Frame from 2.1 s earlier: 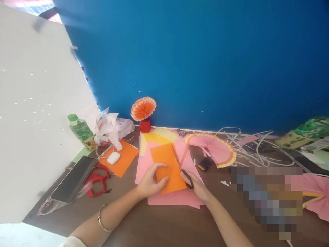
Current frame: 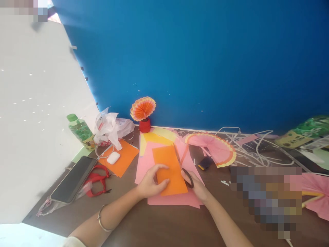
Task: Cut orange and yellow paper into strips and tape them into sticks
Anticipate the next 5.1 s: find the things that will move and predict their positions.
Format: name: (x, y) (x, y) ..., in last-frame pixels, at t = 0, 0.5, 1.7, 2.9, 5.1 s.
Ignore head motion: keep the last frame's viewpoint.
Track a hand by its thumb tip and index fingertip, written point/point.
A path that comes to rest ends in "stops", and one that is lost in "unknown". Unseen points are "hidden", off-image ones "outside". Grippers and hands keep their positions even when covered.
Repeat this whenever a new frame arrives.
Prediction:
folded orange paper sheet: (170, 170) (170, 170) (171, 173) (169, 171) (136, 150)
black-handled scissors: (184, 170) (183, 169) (184, 167) (185, 167) (193, 164)
left hand: (166, 179)/(167, 168) (167, 180)/(168, 169) (168, 183)/(170, 172) (165, 180)/(168, 169) (132, 151)/(135, 147)
right hand: (180, 172)/(175, 178) (180, 171)/(174, 176) (182, 169)/(173, 171) (183, 165)/(184, 176) unknown

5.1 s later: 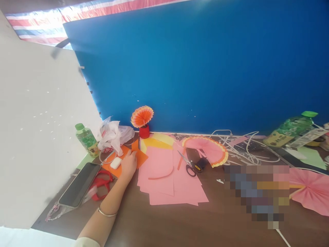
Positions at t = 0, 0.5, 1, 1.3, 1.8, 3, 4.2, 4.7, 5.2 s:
folded orange paper sheet: (137, 155) (137, 150) (133, 153) (131, 150) stops
pale yellow paper piece: (163, 139) (163, 139) (163, 139) (163, 139) (162, 142) (155, 161) (162, 165) stops
thin curved orange paper strip: (163, 177) (163, 177) (163, 177) (163, 177) (163, 177) (170, 147) (169, 158) stops
left hand: (133, 156)/(136, 152) (132, 159)/(138, 154) (134, 157)/(136, 151) (142, 157)/(140, 152) (144, 156)/(143, 149) (149, 158)/(149, 153) (152, 167)/(150, 171) stops

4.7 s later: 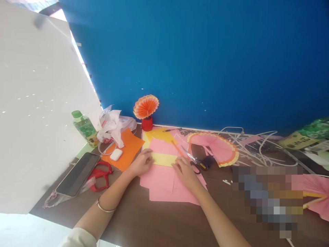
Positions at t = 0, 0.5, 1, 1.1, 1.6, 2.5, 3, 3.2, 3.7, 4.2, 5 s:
pale yellow paper piece: (164, 160) (164, 160) (164, 160) (165, 160) (164, 160) (163, 161) (166, 160) (165, 160) (166, 159) (166, 164) (168, 166)
left hand: (152, 160)/(150, 163) (152, 161)/(150, 163) (151, 161)/(150, 164) (152, 161)/(152, 163) (165, 179)/(164, 165) (171, 187)/(164, 164) (155, 163)/(151, 152) (143, 153)/(146, 145) (155, 161)/(157, 163) (161, 166)/(163, 167) (157, 164)/(160, 166)
right hand: (174, 164)/(177, 168) (174, 163)/(179, 169) (174, 163)/(178, 169) (173, 163)/(178, 169) (176, 163)/(177, 168) (183, 176)/(177, 168) (175, 168)/(178, 171) (175, 167)/(177, 170) (179, 167)/(176, 171) (171, 168)/(168, 171) (176, 171)/(176, 178)

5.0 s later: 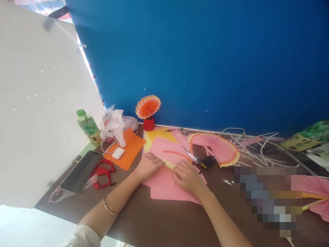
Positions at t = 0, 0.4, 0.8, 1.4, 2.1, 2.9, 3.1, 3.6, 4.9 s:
pale yellow paper piece: (169, 165) (168, 158) (169, 163) (173, 160) (169, 163) stops
left hand: (158, 163)/(161, 165) (154, 159)/(157, 160) (162, 166)/(166, 165) (158, 165)/(158, 168) (163, 171)/(167, 170) (161, 164)/(159, 167) (158, 161)/(158, 164) (156, 159)/(154, 160) (164, 175)/(169, 167)
right hand: (177, 170)/(177, 177) (184, 163)/(182, 164) (173, 166)/(169, 168) (186, 163)/(179, 164) (175, 170)/(172, 172) (175, 168)/(176, 172) (175, 166)/(176, 170) (176, 164)/(180, 170) (177, 179)/(170, 168)

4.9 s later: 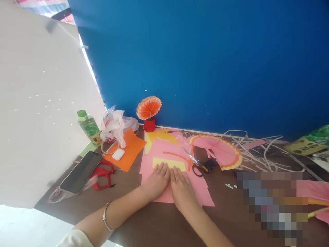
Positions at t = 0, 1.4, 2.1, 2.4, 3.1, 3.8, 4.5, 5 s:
pale yellow paper piece: (169, 164) (169, 168) (171, 170) (171, 169) (171, 167) (174, 165) (168, 157) (174, 159)
left hand: (164, 177)/(170, 169) (164, 171)/(166, 172) (158, 165)/(164, 167) (154, 162)/(161, 163) (165, 168)/(169, 167) (158, 170)/(157, 172) (161, 158)/(164, 162) (160, 156)/(163, 163)
right hand: (177, 181)/(170, 170) (177, 172)/(172, 174) (182, 173)/(183, 179) (184, 171)/(185, 179) (178, 170)/(172, 170) (198, 165)/(189, 164) (180, 165)/(189, 151) (184, 163)/(193, 153)

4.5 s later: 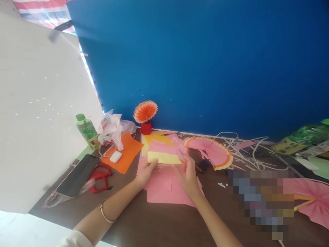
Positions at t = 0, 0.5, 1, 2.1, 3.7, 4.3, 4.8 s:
pale yellow paper piece: (164, 158) (170, 160) (168, 165) (167, 168) (166, 165) (168, 165) (169, 159)
left hand: (157, 159)/(160, 163) (156, 158)/(159, 164) (159, 163)/(158, 153) (153, 163)/(159, 163) (158, 160)/(161, 161) (159, 164)/(162, 165) (160, 166)/(160, 157)
right hand: (175, 166)/(183, 152) (178, 164)/(187, 154) (175, 171)/(168, 170) (180, 171)/(180, 178) (178, 171)/(170, 168) (172, 171)/(167, 169) (173, 170)/(169, 170)

